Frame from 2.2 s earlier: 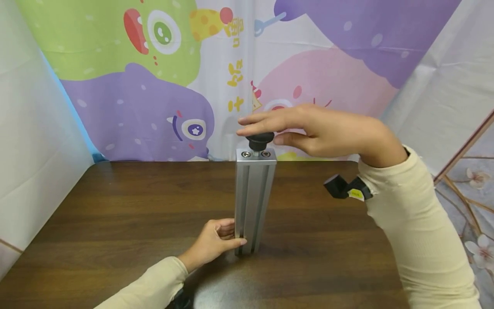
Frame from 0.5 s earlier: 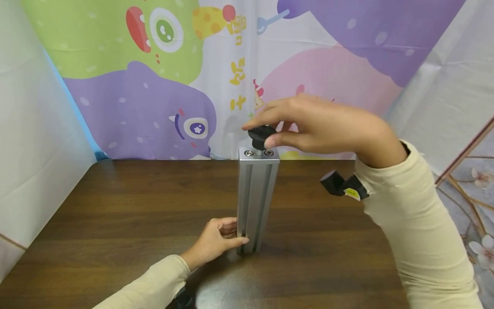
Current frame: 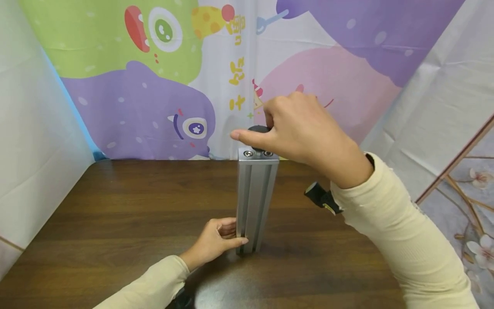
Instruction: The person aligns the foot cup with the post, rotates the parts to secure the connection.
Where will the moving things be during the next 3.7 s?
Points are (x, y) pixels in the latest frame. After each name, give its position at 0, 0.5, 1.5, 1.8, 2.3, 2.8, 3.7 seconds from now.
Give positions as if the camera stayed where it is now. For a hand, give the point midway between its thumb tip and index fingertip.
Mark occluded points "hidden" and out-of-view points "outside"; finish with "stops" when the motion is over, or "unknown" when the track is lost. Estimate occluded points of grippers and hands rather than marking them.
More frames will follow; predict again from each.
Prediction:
black foot cup: (259, 130) (257, 137) (260, 130) (259, 144) (260, 140) (262, 134) (260, 139)

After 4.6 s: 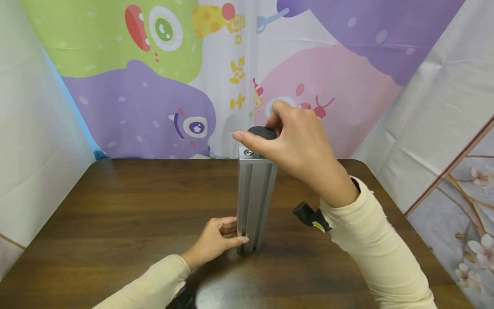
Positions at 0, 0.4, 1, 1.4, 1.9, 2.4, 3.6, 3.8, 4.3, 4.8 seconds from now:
black foot cup: (262, 133) (258, 141) (262, 141) (261, 132) (259, 144) (262, 144) (258, 139) (261, 139) (261, 135) (263, 133)

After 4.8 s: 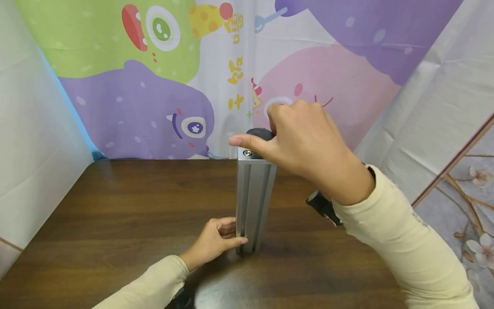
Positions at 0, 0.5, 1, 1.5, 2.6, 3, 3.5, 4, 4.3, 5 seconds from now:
black foot cup: (260, 134) (259, 142) (258, 135) (261, 135) (258, 134) (260, 135) (257, 143) (258, 134) (259, 135) (258, 144)

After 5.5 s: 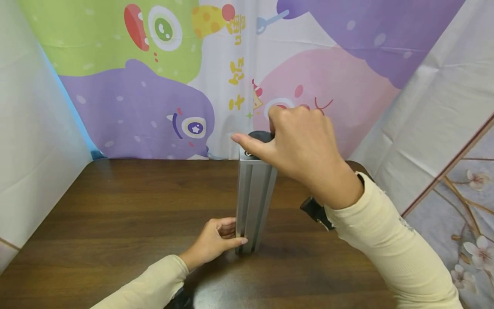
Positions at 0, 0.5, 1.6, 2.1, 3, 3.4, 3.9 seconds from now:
black foot cup: (261, 136) (257, 142) (258, 136) (261, 141) (261, 138) (262, 136) (305, 137)
silver aluminum post: (254, 201) (255, 201) (253, 201) (255, 201) (255, 200) (255, 200) (274, 192)
right hand: (256, 141) (253, 136) (253, 139) (249, 141) (252, 146) (255, 143) (301, 128)

